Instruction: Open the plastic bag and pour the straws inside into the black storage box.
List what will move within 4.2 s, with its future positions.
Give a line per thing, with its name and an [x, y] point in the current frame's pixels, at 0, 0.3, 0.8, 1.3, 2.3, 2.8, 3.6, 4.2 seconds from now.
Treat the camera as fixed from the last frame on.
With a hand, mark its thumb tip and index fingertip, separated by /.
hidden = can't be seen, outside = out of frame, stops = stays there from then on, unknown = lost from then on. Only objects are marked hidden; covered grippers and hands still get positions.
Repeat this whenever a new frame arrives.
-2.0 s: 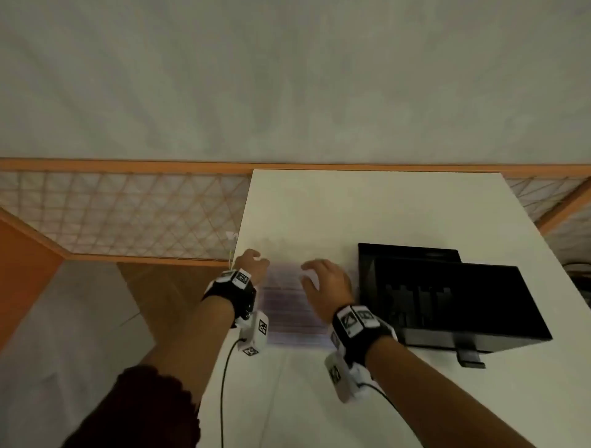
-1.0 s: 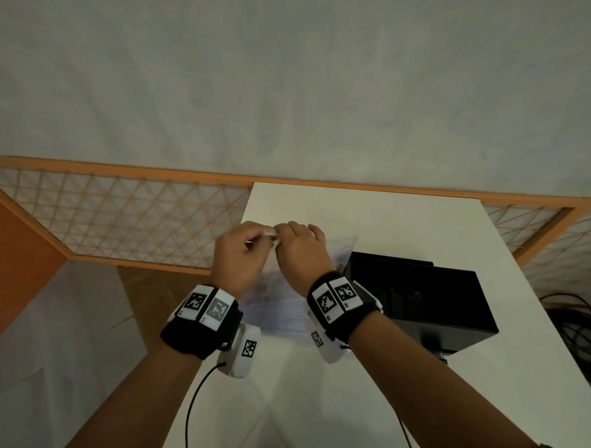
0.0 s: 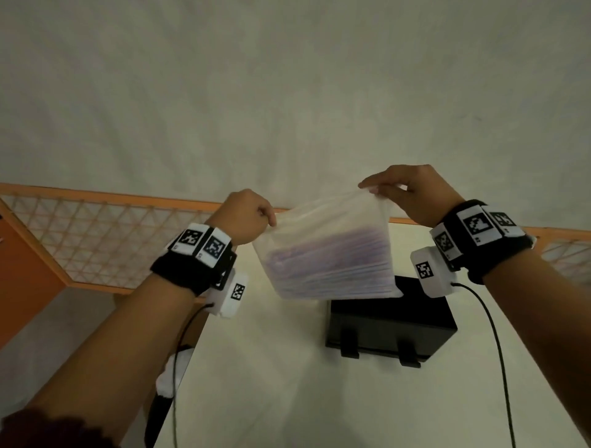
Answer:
clear plastic bag: [330, 248] [347, 255] [367, 236] [380, 239] [391, 285] [393, 275] [404, 266] [387, 265]
bundle of pink and blue striped straws: [332, 268] [345, 284] [370, 261] [382, 263] [398, 276] [402, 274] [417, 286] [389, 287]
left hand: [259, 215]/[273, 223] [302, 235]/[298, 196] [340, 298]/[300, 221] [347, 262]/[330, 229] [344, 265]/[354, 273] [385, 234]/[376, 222] [395, 209]/[398, 213] [341, 227]/[332, 227]
right hand: [372, 186]/[359, 186] [372, 211]/[384, 238] [410, 261]/[399, 221] [433, 238]/[417, 213] [434, 324]/[414, 259] [430, 290]/[430, 278] [463, 263]/[451, 262] [437, 292]/[433, 286]

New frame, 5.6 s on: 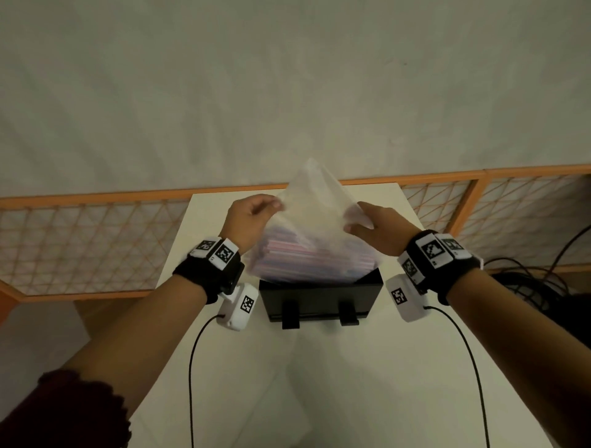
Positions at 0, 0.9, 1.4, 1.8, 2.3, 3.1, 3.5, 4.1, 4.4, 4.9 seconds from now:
clear plastic bag: [312, 226] [325, 231] [327, 227] [341, 211] [353, 212] [351, 220] [357, 215] [357, 202] [330, 238] [330, 232]
bundle of pink and blue striped straws: [311, 259] [309, 264] [324, 265] [324, 263] [333, 265] [329, 266] [324, 267] [315, 269] [305, 279] [304, 264]
left hand: [278, 203]/[283, 204] [242, 205]/[242, 202] [259, 221]/[259, 222] [298, 212]/[300, 211] [327, 282]/[294, 215] [324, 289]/[321, 226] [319, 255]/[309, 237] [306, 250]/[306, 238] [309, 257]/[308, 241] [349, 289]/[331, 239]
right hand: [348, 225]/[348, 217] [351, 274]/[359, 251] [350, 246]/[355, 236] [361, 226]/[368, 213] [375, 224]/[377, 231] [369, 239]/[369, 238] [380, 234]/[380, 230] [373, 219]/[377, 218] [343, 265]/[345, 248] [337, 270]/[344, 248]

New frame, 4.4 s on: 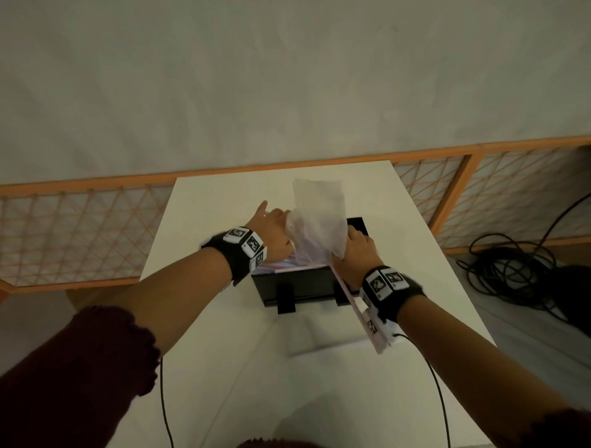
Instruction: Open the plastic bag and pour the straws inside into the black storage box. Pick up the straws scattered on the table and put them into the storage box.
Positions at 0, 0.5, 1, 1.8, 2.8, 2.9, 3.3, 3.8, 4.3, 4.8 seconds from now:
clear plastic bag: [318, 220] [318, 213] [320, 199] [324, 145] [394, 164] [398, 161] [398, 152] [342, 170] [215, 183] [218, 286]
bundle of pink and blue striped straws: [294, 262] [292, 248] [311, 261] [316, 255] [298, 252] stops
pink striped straw: [328, 347] [328, 347] [328, 347] [328, 347] [328, 347] [328, 347] [328, 347] [328, 347] [328, 347] [325, 335]
pale blue striped straw: hidden hidden hidden hidden [302, 219] [297, 222] [302, 235] hidden hidden hidden
left hand: [295, 240]/[295, 223] [336, 272]/[318, 221] [311, 252]/[308, 226] [313, 250]/[318, 227] [302, 189]/[305, 200] [290, 189]/[294, 202] [302, 230]/[300, 230] [343, 209]/[297, 138] [183, 181]/[175, 163] [234, 283]/[220, 282]
right hand: [331, 247]/[334, 229] [325, 252]/[332, 230] [332, 231]/[335, 232] [343, 168]/[341, 170] [394, 178]/[394, 184] [399, 173]/[398, 179] [400, 168]/[396, 179] [351, 181]/[345, 190] [331, 237]/[327, 233] [339, 332]/[324, 318]

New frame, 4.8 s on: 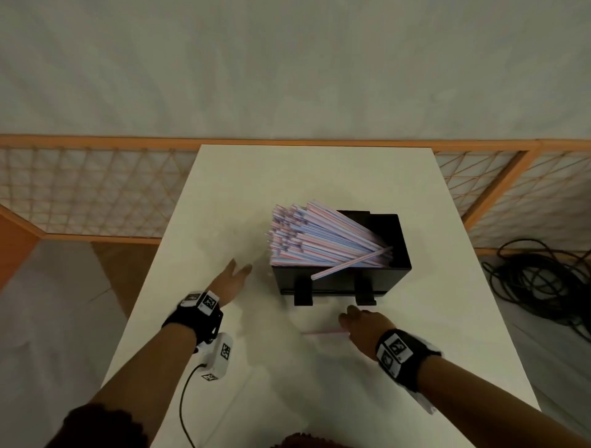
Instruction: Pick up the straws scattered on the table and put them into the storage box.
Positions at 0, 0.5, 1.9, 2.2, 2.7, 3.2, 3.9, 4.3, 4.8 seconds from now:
clear plastic bag: [235, 268] [239, 278] [241, 311] [256, 323] stops
bundle of pink and blue striped straws: [323, 240] [323, 240] [322, 239] [325, 239] [325, 239] [324, 235] [323, 231] [336, 241] [341, 243]
pink and blue striped straw: [351, 263] [335, 271] [340, 359] [327, 366] [357, 246] [356, 258] hidden hidden hidden
left hand: [252, 266]/[237, 262] [252, 290]/[247, 281] [252, 276]/[244, 284] [251, 275]/[244, 266] [248, 267]/[230, 244] [285, 194]/[293, 204] [330, 286]/[336, 207] [322, 273]/[332, 205] [317, 278]/[331, 212]
right hand: [355, 332]/[341, 314] [347, 255]/[340, 254] [359, 255]/[358, 240] [342, 369]/[339, 341] [362, 251]/[362, 252] [346, 258]/[350, 220] [321, 249]/[338, 213] [354, 257]/[358, 237] [361, 250]/[361, 223]

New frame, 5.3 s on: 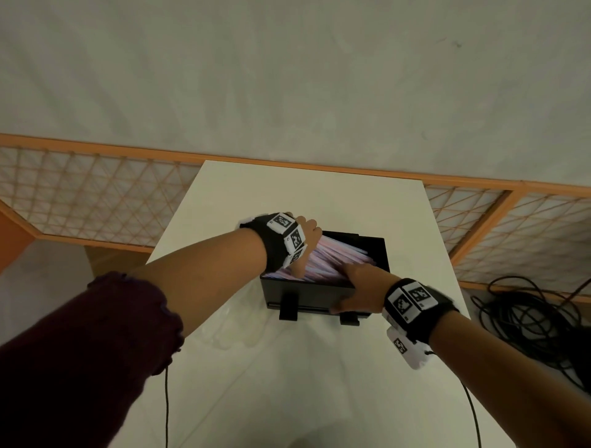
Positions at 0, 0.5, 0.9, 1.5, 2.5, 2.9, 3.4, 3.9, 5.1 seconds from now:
bundle of pink and blue striped straws: [325, 259] [329, 259] [330, 258] [325, 257] [305, 256] [304, 256] [309, 256] [310, 263] [325, 259]
left hand: [297, 270]/[311, 229] [290, 280]/[305, 241] [297, 279]/[314, 229] [303, 278]/[319, 222] [267, 208]/[269, 209] [271, 209]/[253, 195] [284, 226]/[287, 225] [323, 234]/[329, 181] [314, 275]/[311, 232]
right hand: [328, 311]/[337, 281] [319, 312]/[334, 285] [321, 312]/[337, 284] [342, 298]/[352, 279] [320, 279]/[335, 238] [310, 282]/[330, 232] [320, 283]/[331, 244] [329, 261]/[332, 244] [344, 275]/[347, 257]

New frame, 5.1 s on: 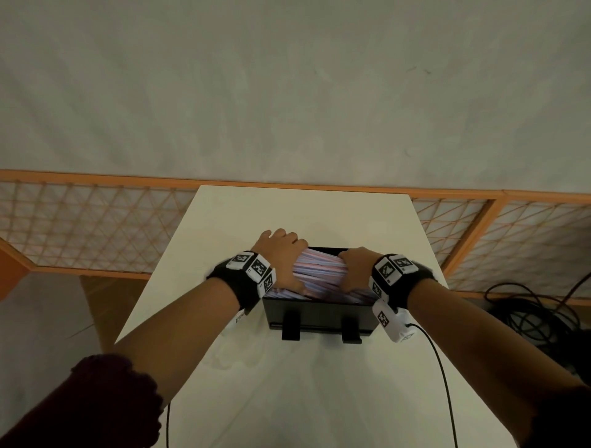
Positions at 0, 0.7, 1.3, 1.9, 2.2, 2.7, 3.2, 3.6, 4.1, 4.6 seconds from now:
bundle of pink and blue striped straws: [319, 273] [326, 279] [333, 274] [328, 274] [327, 273] [326, 278] [328, 277] [330, 279] stops
left hand: [308, 290]/[304, 249] [318, 284]/[314, 249] [330, 280]/[318, 246] [326, 304]/[318, 246] [324, 304]/[317, 246] [321, 297]/[319, 248] [320, 301]/[321, 246] [315, 301]/[318, 248] [315, 303]/[322, 250] [320, 302]/[323, 253]
right hand: [338, 289]/[340, 271] [347, 287]/[344, 252] [330, 337]/[341, 305] [321, 321]/[324, 285] [319, 321]/[322, 285] [327, 315]/[329, 282] [337, 311]/[340, 280] [343, 304]/[353, 293] [337, 318]/[346, 291] [347, 267]/[354, 254]

